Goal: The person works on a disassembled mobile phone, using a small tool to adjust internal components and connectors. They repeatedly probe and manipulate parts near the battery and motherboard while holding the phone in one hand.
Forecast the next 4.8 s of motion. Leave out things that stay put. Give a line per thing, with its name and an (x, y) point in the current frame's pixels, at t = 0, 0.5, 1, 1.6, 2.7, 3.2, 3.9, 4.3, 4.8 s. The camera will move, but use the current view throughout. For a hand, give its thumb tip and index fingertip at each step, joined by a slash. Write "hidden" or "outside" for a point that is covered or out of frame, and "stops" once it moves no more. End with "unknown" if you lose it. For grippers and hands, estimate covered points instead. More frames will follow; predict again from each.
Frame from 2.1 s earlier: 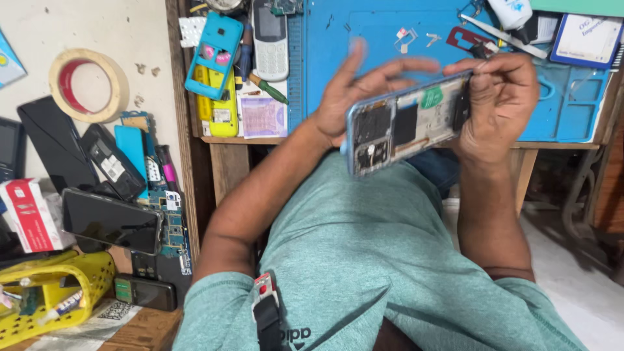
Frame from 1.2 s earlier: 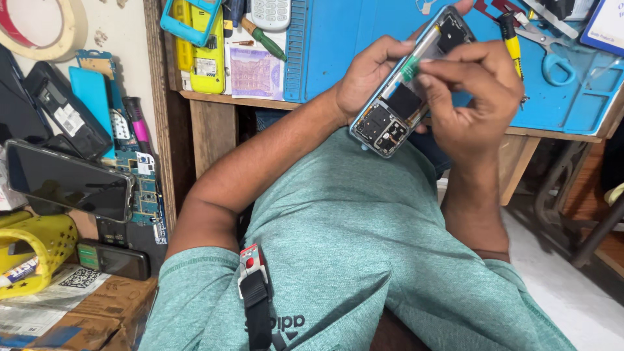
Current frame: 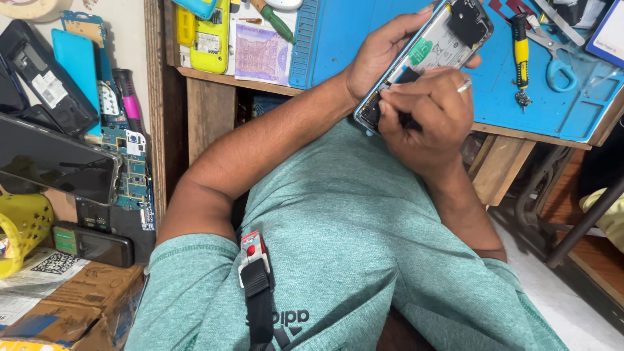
left hand: (418, 16)/(465, 20) (424, 7)/(460, 35) (422, 5)/(452, 36) (417, 12)/(450, 34) (419, 15)/(458, 30) (421, 19)/(456, 32) (416, 21)/(456, 31) (418, 19)/(459, 36) (419, 18)/(458, 38)
right hand: (379, 100)/(391, 100) (398, 78)/(402, 78) (394, 81)/(403, 82) (385, 84)/(399, 84) (389, 83)/(404, 81) (394, 81)/(409, 80) (394, 87)/(410, 86) (387, 92)/(403, 92) (395, 90)/(411, 88)

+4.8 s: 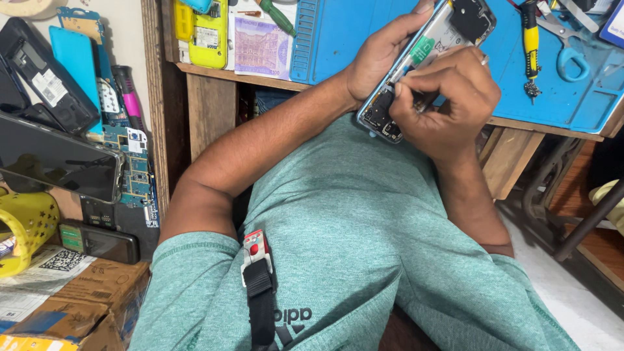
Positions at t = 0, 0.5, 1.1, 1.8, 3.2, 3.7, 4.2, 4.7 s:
small thin metal blade tool: (395, 82) (406, 62) (415, 59) (430, 42) (455, 27) (460, 17) (455, 17) (405, 64)
left hand: (422, 9)/(462, 29) (424, 8)/(458, 23) (423, 19)/(460, 12) (423, 13)/(460, 3) (425, 14)/(474, 3) (423, 16)/(469, 14) (420, 11)/(458, 46) (425, 11)/(462, 13)
right hand: (397, 84)/(413, 82) (403, 69)/(420, 68) (408, 65)/(424, 65) (431, 47)/(444, 46) (453, 37)/(469, 40) (460, 26)/(478, 33) (452, 23)/(472, 32) (410, 68)/(421, 74)

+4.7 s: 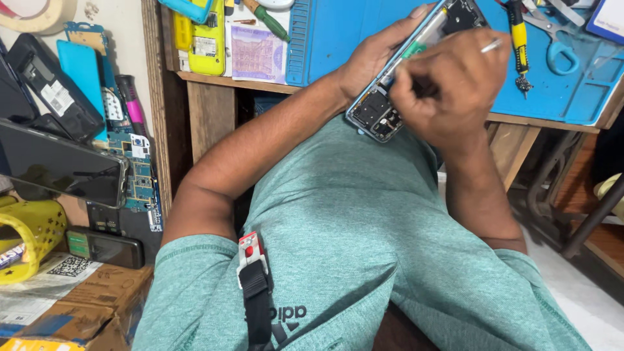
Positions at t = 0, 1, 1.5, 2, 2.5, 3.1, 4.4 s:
opened blue-framed smartphone: (417, 66) (417, 65) (416, 63) (414, 62) (414, 67) (416, 70) (412, 83)
small thin metal blade tool: (398, 63) (354, 106) (366, 96) (353, 104) (354, 113) (395, 84) (443, 37)
left hand: (417, 14)/(453, 14) (418, 15)/(468, 35) (416, 8)/(463, 31) (418, 8)/(466, 26) (425, 10)/(464, 51) (428, 7)/(460, 41) (418, 24)/(456, 69)
right hand: (404, 68)/(414, 73) (353, 104)/(368, 109) (377, 99)/(379, 96) (356, 105)/(362, 100) (359, 112)/(362, 109) (402, 83)/(407, 79) (439, 42)/(456, 39)

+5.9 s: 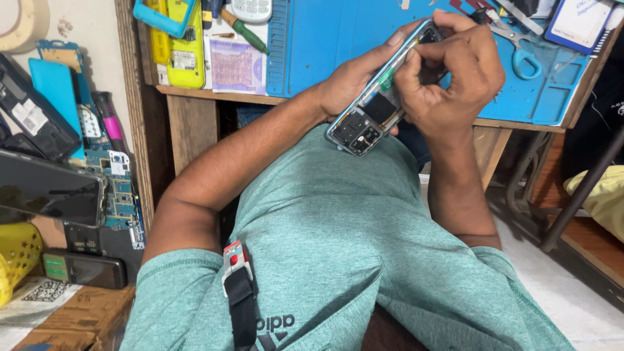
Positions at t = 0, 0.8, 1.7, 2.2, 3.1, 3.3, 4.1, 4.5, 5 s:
opened blue-framed smartphone: (389, 88) (389, 91) (391, 93) (416, 60) (414, 63) (410, 60) (402, 61) stops
small thin metal blade tool: (414, 48) (420, 45) (441, 25) (508, 5) (454, 1) outside outside outside outside
left hand: (387, 39)/(421, 19) (391, 37)/(434, 50) (396, 35)/(436, 39) outside/(458, 0) (378, 7)/(443, 11) (370, 12)/(434, 19) (367, 18)/(429, 8) (363, 11)/(421, 18) (368, 11)/(426, 11)
right hand: (409, 49)/(422, 45) (420, 46)/(432, 46) (442, 30)/(452, 29) (518, 16)/(524, 10) (450, 0)/(464, 6) outside (442, 2)/(454, 13) outside/(462, 5) outside/(461, 9)

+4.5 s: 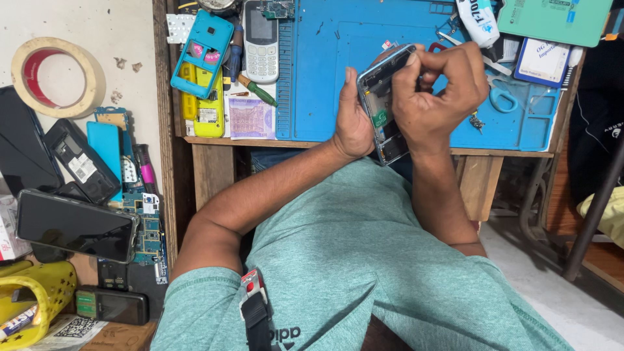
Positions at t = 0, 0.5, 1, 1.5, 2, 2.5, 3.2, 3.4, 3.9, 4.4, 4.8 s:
opened blue-framed smartphone: (385, 105) (385, 105) (385, 86) (387, 80) (384, 79) (382, 76) (380, 77) (382, 76) stops
small thin metal blade tool: (416, 51) (414, 52) (367, 77) (374, 71) (366, 84) (373, 73) (368, 75) (364, 78) (368, 71) (365, 82) (374, 76)
left hand: (348, 69)/(396, 71) (352, 69)/(399, 66) (349, 68)/(404, 65) (353, 68)/(400, 73) (350, 69)/(404, 65) (347, 70)/(401, 61) (346, 68)/(398, 56) (345, 72)/(399, 56) (347, 69)/(399, 56) (348, 74)/(399, 53) (351, 74)/(401, 50)
right hand: (411, 55)/(420, 64) (409, 54)/(420, 66) (363, 84)/(374, 78) (369, 75)/(383, 73) (364, 89)/(377, 83) (371, 78)/(384, 76) (364, 81)/(379, 78) (361, 82)/(374, 78) (365, 78)/(379, 75) (364, 86)/(376, 84) (370, 83)/(385, 82)

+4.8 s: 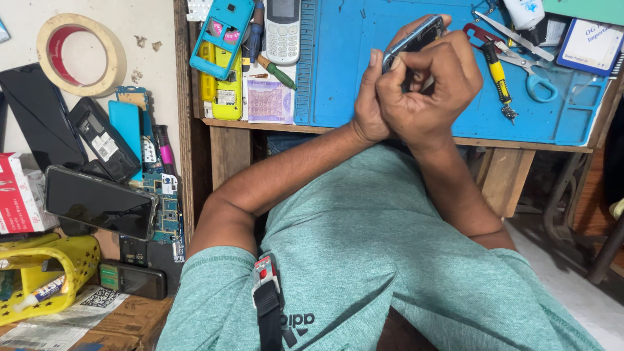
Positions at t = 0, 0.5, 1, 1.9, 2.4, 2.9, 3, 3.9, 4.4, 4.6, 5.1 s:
opened blue-framed smartphone: (409, 54) (399, 65) (408, 51) (405, 49) (404, 47) (404, 48) (406, 47) (362, 135) (350, 144) (347, 155) (382, 52)
small thin metal blade tool: (398, 55) (410, 38) (384, 60) (385, 50) (384, 52) (385, 52) (387, 51) hidden hidden (361, 128) (455, 80)
left hand: (372, 52)/(429, 26) (365, 46)/(424, 29) (364, 41)/(432, 19) (362, 46)/(424, 21) (365, 47)/(424, 24) (365, 43)/(425, 27) (365, 46)/(424, 29) (334, 125)/(374, 108) (321, 141)/(362, 128) (307, 132)/(353, 111) (317, 2)/outside
right hand: (393, 62)/(409, 61) (406, 41)/(418, 49) (384, 63)/(397, 58) (384, 59)/(399, 55) (383, 59)/(398, 57) (385, 60)/(399, 56) (384, 60)/(400, 55) (355, 132)/(362, 131) (341, 143)/(348, 142) (367, 132)/(371, 128) (466, 90)/(467, 83)

